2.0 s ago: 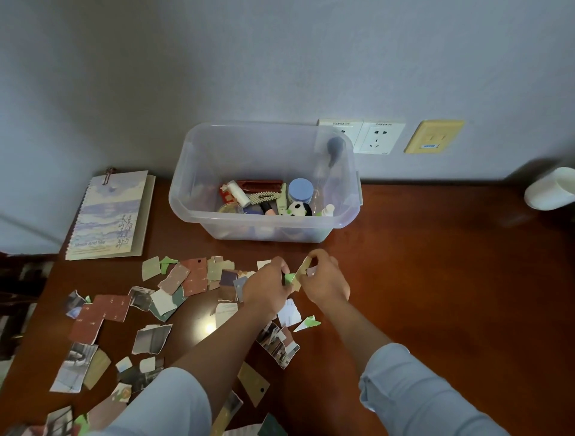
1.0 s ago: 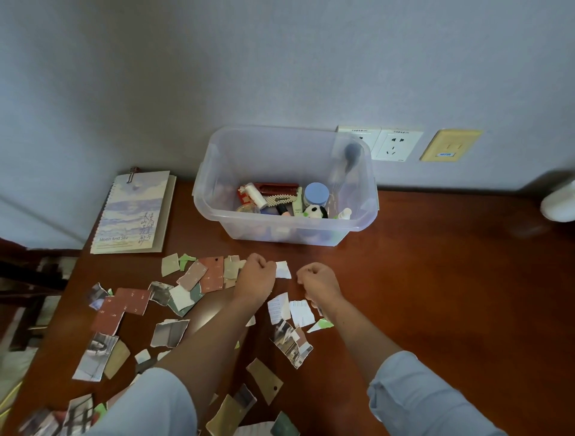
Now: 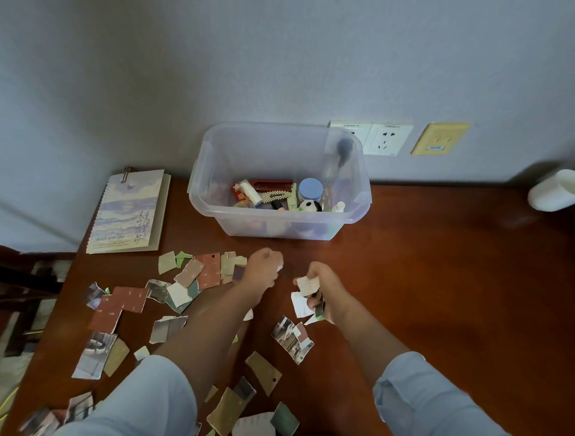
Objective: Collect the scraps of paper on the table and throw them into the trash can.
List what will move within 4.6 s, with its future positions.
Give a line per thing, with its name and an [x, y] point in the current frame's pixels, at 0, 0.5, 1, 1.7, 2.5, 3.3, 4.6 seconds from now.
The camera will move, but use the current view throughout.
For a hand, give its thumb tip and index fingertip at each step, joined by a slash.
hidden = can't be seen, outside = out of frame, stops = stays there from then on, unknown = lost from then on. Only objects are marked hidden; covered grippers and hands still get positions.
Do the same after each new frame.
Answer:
bunch of mixed paper scraps: [313, 292] [337, 312] [326, 316] [320, 318] [312, 322] [330, 349] outside
bunch of white and printed paper scraps: [279, 268] [291, 286] [304, 304] [297, 304] [283, 327] [288, 354] outside
left hand: [279, 259]/[274, 262] [287, 286]/[304, 285] [304, 311]/[296, 292] [294, 306]/[295, 308] [300, 342]/[275, 320] [287, 348]/[289, 349] outside
right hand: [307, 282]/[300, 283] [336, 303]/[326, 299] [325, 323]/[317, 312] [326, 320]/[312, 314] [305, 327]/[300, 323] [318, 340]/[322, 340] outside

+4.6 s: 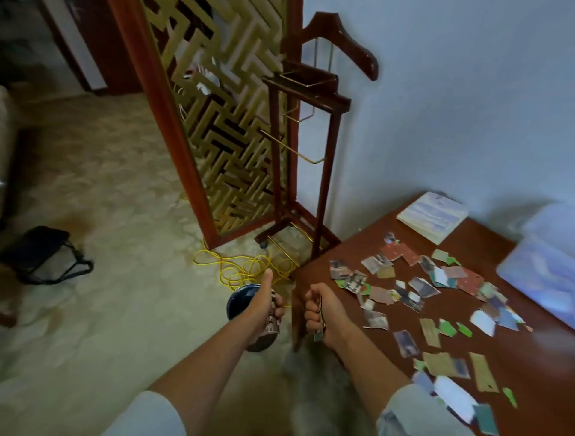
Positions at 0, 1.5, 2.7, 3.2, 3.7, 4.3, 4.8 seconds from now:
bunch of tan and coloured paper scraps: [483, 372] [483, 372] [483, 372] [483, 372] [483, 372] [479, 378] [484, 336]
bunch of green, grey and pink paper scraps: [509, 396] [509, 396] [509, 396] [509, 396] [509, 396] [501, 390] [516, 361]
left hand: [271, 270]/[281, 305] [237, 271]/[242, 286] [331, 263]/[332, 274] [443, 343]/[442, 348] [475, 360]/[477, 355] [486, 375]/[487, 360] [476, 332]/[480, 333]
right hand: [309, 290]/[311, 299] [262, 280]/[259, 286] [344, 290]/[336, 287] [478, 388]/[476, 380] [513, 396]/[516, 388] [508, 387]/[503, 382] [513, 366]/[514, 356]

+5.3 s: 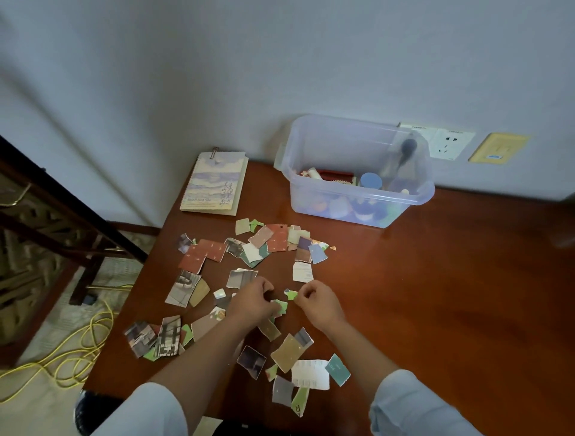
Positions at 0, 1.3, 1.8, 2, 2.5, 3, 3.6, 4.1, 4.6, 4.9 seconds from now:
bunch of tan and coloured paper scraps: [269, 292] hidden hidden hidden [303, 246] [298, 238] [313, 234] [315, 242] [289, 247] [285, 254]
bunch of green, grey and pink paper scraps: hidden hidden hidden [316, 251] [318, 252] [337, 251] [344, 250] [339, 249] [327, 262] [326, 264]
left hand: [280, 304]/[273, 290] [265, 280]/[263, 283] [290, 245]/[292, 248] [306, 248]/[300, 225] [307, 250]/[296, 234] [300, 240]/[304, 242] [314, 236]/[315, 239] [320, 244]/[311, 241] [288, 250]/[295, 247] [295, 264]/[289, 261]
right hand: [297, 295]/[297, 296] [289, 301]/[293, 303] [315, 252]/[319, 263] [314, 250]/[319, 245] [316, 252]/[317, 248] [335, 251]/[335, 243] [339, 248]/[336, 242] [338, 246]/[334, 247] [327, 259]/[326, 253] [318, 258]/[319, 257]

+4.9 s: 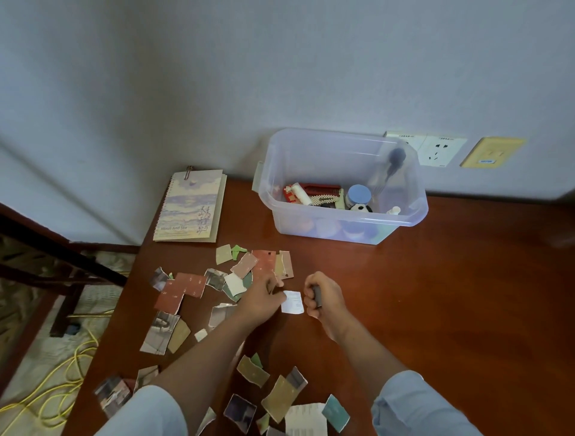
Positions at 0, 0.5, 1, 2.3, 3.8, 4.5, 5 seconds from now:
bunch of tan and coloured paper scraps: [271, 284] [289, 294] [245, 255] [249, 255] [265, 261] [217, 331] [89, 415]
bunch of green, grey and pink paper scraps: [316, 295] [323, 287] [283, 260] [292, 251] [288, 283] [264, 338] [163, 409]
left hand: [283, 295]/[276, 293] [291, 302]/[285, 299] [251, 251]/[248, 256] [258, 256]/[251, 260] [270, 265]/[264, 264] [233, 335]/[235, 328] [100, 385]/[112, 409]
right hand: [307, 288]/[308, 288] [303, 281]/[302, 287] [280, 263]/[286, 252] [284, 256]/[286, 262] [284, 278]/[295, 286] [265, 339]/[258, 333] [168, 395]/[152, 409]

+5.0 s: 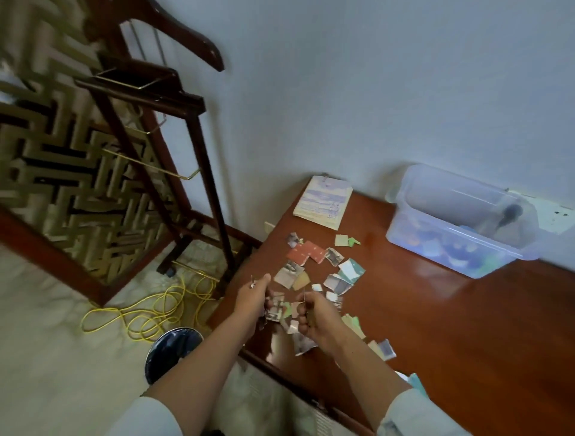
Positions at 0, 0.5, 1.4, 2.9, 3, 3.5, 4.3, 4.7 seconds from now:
bunch of tan and coloured paper scraps: [259, 289] [135, 310] hidden hidden hidden hidden hidden hidden
bunch of green, grey and pink paper scraps: [303, 307] [169, 302] hidden hidden hidden hidden hidden hidden
left hand: [269, 275]/[273, 293] [150, 286]/[139, 297] [157, 326]/[166, 344] [275, 252]/[276, 255] [296, 250]/[299, 251] [339, 237]/[340, 231] stops
right hand: [305, 302]/[299, 303] [170, 287]/[165, 302] [184, 324]/[178, 337] [300, 272]/[298, 266] [323, 269]/[320, 262] [361, 245]/[364, 240] [351, 242]/[348, 238] [358, 243]/[353, 236]

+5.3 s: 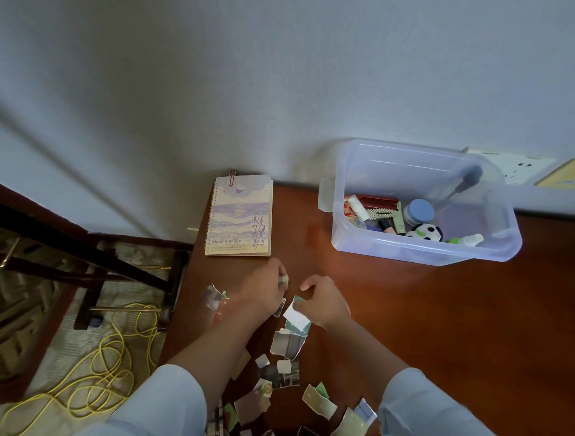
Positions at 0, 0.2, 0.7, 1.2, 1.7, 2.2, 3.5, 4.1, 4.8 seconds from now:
bunch of beige and grey paper scraps: [283, 281] [277, 286] [275, 302] [269, 297] [289, 339] [283, 330] [262, 353] [273, 354] [252, 339]
bunch of green and white paper scraps: [299, 299] [297, 310] [297, 312] [313, 322] [317, 346] [319, 354] hidden [297, 374] [295, 342]
left hand: [282, 279]/[284, 272] [275, 278]/[284, 276] [278, 308]/[271, 292] [271, 301]/[268, 305] [291, 346]/[288, 320] [282, 334]/[277, 337] [263, 362]/[263, 355] [281, 363]/[272, 358] [250, 328]/[253, 331]
right hand: [293, 303]/[298, 290] [293, 319]/[305, 292] [301, 319]/[302, 302] [310, 314]/[310, 308] [321, 347]/[310, 322] [311, 343]/[308, 329] [290, 382]/[287, 379] [302, 365]/[289, 361] [295, 345]/[282, 329]

